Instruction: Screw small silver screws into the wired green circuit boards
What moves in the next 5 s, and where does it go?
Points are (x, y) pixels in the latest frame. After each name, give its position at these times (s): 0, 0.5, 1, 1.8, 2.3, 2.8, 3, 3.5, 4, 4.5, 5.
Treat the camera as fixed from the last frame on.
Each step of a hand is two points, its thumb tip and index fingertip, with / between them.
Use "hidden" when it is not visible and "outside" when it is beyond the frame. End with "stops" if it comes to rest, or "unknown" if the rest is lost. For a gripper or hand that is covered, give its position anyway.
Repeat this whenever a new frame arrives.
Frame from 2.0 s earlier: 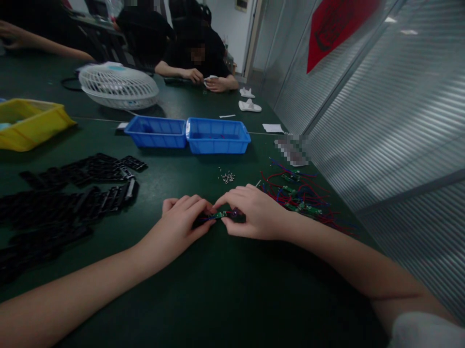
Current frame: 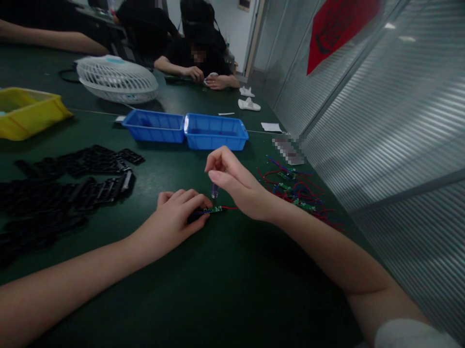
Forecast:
small screwdriver with clear purple handle: (216, 191) (217, 188) (227, 187) (221, 187) (224, 185) (231, 189) (226, 185) (222, 184) (231, 188) (224, 186) (222, 184)
right hand: (211, 173)/(209, 176) (225, 175)/(219, 175) (228, 167)/(238, 175) (225, 172)/(220, 172) (233, 169)/(235, 169) (227, 166)/(240, 178) (232, 170)/(227, 174) (232, 171)/(228, 167) (224, 169)/(240, 179) (227, 174)/(226, 169) (234, 170)/(231, 168)

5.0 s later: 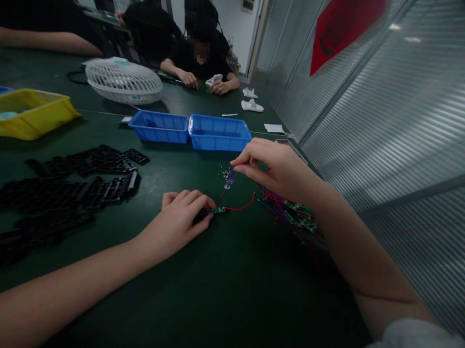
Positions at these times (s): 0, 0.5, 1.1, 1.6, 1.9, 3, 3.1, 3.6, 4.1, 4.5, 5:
small screwdriver with clear purple handle: (227, 185) (234, 192) (223, 190) (232, 189) (234, 189) (231, 188) (234, 191) (234, 189) (227, 183) (230, 187) (236, 188)
right hand: (239, 171)/(237, 169) (231, 169)/(245, 176) (229, 181)/(227, 175) (236, 174)/(243, 175) (234, 173)/(241, 181) (236, 171)/(244, 174) (235, 170)/(249, 180) (241, 173)/(227, 177) (239, 168)/(235, 164) (240, 171)/(242, 170) (235, 162)/(248, 176)

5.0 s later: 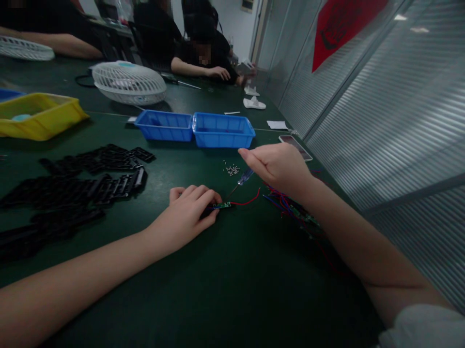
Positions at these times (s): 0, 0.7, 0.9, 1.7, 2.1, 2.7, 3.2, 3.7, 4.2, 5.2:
small screwdriver with clear purple handle: (242, 181) (232, 178) (231, 174) (241, 181) (235, 177) (236, 180) (237, 180) (236, 178) (236, 179) (236, 181)
right hand: (241, 154)/(254, 169) (240, 164)/(235, 160) (246, 163)/(237, 160) (237, 164)/(251, 173) (243, 167)/(232, 160) (240, 169)/(244, 170) (243, 163)/(242, 171) (246, 164)/(241, 160) (245, 165)/(242, 161) (240, 166)/(243, 170)

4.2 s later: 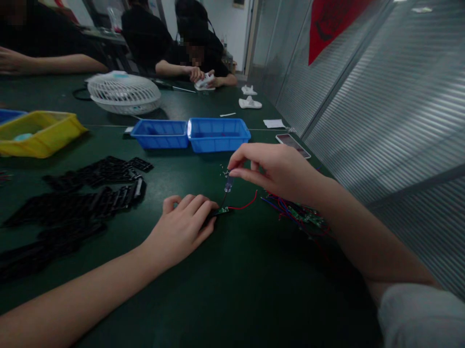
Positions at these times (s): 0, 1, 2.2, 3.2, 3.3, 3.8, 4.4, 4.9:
right hand: (236, 174)/(233, 170) (232, 174)/(236, 177) (232, 173)/(239, 170) (233, 174)/(228, 168) (235, 174)/(228, 169) (233, 173)/(238, 167) (237, 174)/(225, 177) (237, 171)/(233, 167)

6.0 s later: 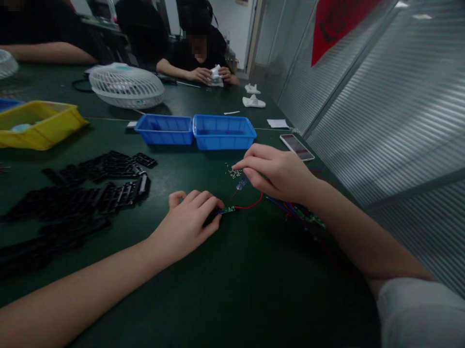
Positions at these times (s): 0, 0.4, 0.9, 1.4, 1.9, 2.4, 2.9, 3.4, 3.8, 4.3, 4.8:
right hand: (245, 171)/(238, 170) (241, 179)/(240, 164) (249, 171)/(242, 165) (243, 172)/(253, 171) (252, 171)/(248, 169) (247, 172)/(258, 175) (245, 178)/(248, 180) (242, 180)/(236, 171) (244, 177)/(243, 173) (240, 176)/(255, 182) (241, 179)/(236, 170)

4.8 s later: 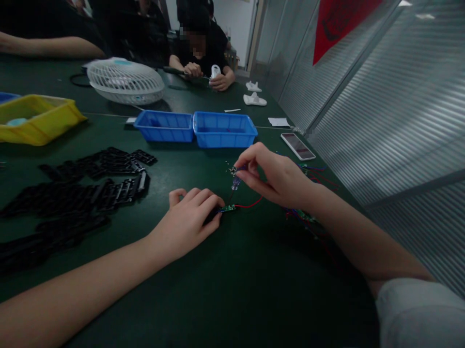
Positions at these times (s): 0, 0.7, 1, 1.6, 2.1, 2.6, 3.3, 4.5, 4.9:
small screwdriver with clear purple handle: (235, 185) (238, 184) (244, 186) (237, 185) (240, 185) (246, 193) (234, 184) (240, 184) (239, 183)
right hand: (243, 177)/(238, 168) (245, 171)/(247, 166) (243, 170)/(256, 176) (243, 177)/(240, 166) (245, 175)/(248, 170) (244, 180)/(260, 189) (246, 173)/(237, 168) (245, 175)/(242, 166) (249, 171)/(247, 168)

